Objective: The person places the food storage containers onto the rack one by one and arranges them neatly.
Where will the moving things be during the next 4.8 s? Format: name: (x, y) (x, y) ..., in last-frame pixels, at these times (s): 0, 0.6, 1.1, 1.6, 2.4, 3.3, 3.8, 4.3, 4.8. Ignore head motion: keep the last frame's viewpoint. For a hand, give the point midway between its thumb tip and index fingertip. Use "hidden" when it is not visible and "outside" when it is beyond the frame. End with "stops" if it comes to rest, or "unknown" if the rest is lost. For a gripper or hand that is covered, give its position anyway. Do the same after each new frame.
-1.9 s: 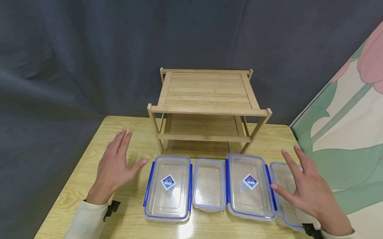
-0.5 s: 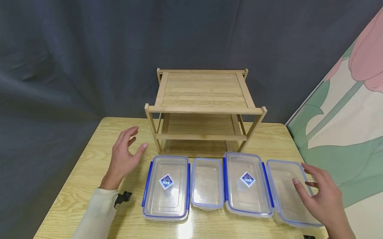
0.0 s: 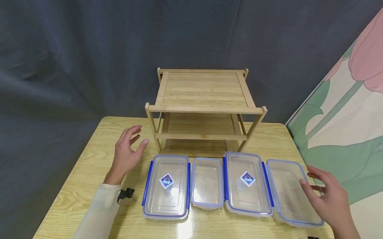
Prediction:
left hand: (149, 133) (151, 130) (154, 127) (158, 126) stops
right hand: (309, 174) (316, 180) (316, 183) (314, 189) (315, 192) (317, 193) (319, 195) (321, 194) (327, 194)

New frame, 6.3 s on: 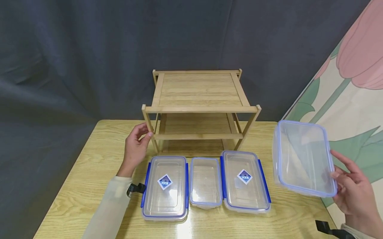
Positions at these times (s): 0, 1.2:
clear container with light blue lid rim: (305, 158) (317, 112)
right hand: (338, 161) (356, 114)

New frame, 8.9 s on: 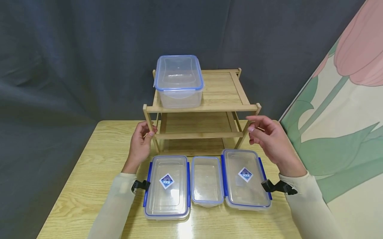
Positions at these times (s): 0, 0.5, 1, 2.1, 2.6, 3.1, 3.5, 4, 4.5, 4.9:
clear container with dark blue clips and diamond label: (246, 179) (246, 179) (246, 179) (246, 179) (246, 180) (246, 179) (246, 179) (249, 179) (250, 178) (253, 175)
right hand: (252, 124) (261, 136) (265, 150) (263, 166) (262, 168) (263, 168) (264, 167) (266, 167) (267, 165) (271, 163)

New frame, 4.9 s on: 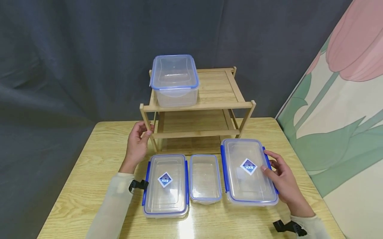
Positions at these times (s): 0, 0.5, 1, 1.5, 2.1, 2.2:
clear container with dark blue clips and diamond label: (249, 171) (253, 169) (258, 165) (262, 160) (265, 147) (265, 143)
right hand: (267, 159) (271, 156) (278, 151) (285, 147) (293, 133) (293, 129)

